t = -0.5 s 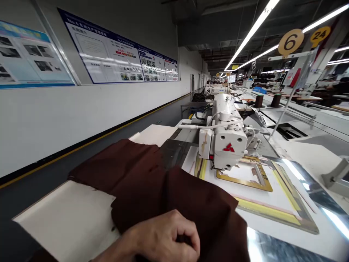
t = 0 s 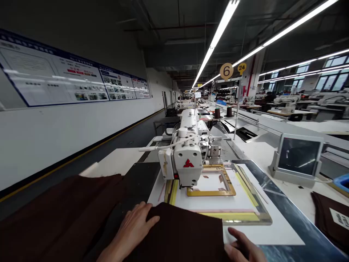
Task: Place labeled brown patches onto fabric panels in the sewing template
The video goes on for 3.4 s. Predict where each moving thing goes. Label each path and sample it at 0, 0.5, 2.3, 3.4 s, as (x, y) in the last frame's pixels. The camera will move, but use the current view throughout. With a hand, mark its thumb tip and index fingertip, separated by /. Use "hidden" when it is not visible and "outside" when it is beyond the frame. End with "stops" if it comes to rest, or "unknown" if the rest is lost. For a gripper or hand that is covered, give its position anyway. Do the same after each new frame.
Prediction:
plain brown fabric panel: (177, 237) (194, 234) (204, 187) (202, 198)
left hand: (156, 217)/(153, 208) (160, 211)/(154, 216) (172, 207)/(171, 198) (179, 221)/(187, 205)

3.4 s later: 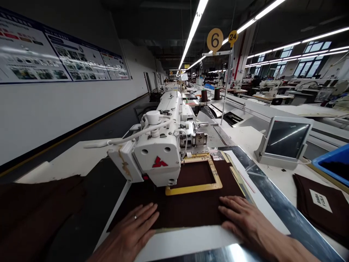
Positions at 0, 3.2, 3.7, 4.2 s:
plain brown fabric panel: (183, 198) (184, 187) (187, 186) (189, 183)

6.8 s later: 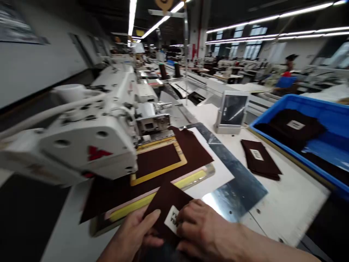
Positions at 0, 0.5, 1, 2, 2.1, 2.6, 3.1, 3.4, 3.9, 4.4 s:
brown patch with white label: (173, 216) (166, 203) (158, 162) (156, 163) stops
left hand: (159, 210)/(164, 208) (140, 204)/(148, 197) (124, 207)/(132, 194) (129, 193)/(135, 184) (128, 193)/(134, 184) (125, 192)/(131, 188) (123, 195)/(131, 189) stops
right hand: (177, 249)/(181, 238) (164, 179)/(169, 186) (150, 155)/(151, 154) (142, 174)/(143, 168) (142, 176)/(143, 170) stops

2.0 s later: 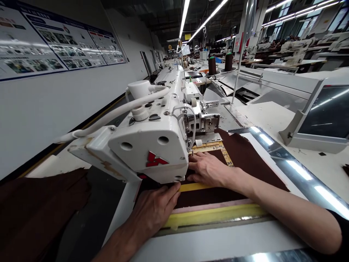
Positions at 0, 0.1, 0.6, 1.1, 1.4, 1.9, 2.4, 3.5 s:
left hand: (177, 194)/(181, 185) (176, 194)/(181, 185) (174, 193)/(179, 190) (172, 195)/(179, 190) (172, 195)/(179, 190) (172, 196)/(177, 192) stops

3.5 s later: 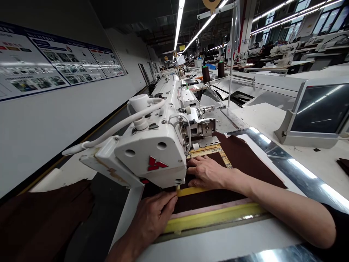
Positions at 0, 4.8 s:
left hand: (174, 201)/(180, 197) (143, 167)/(151, 170)

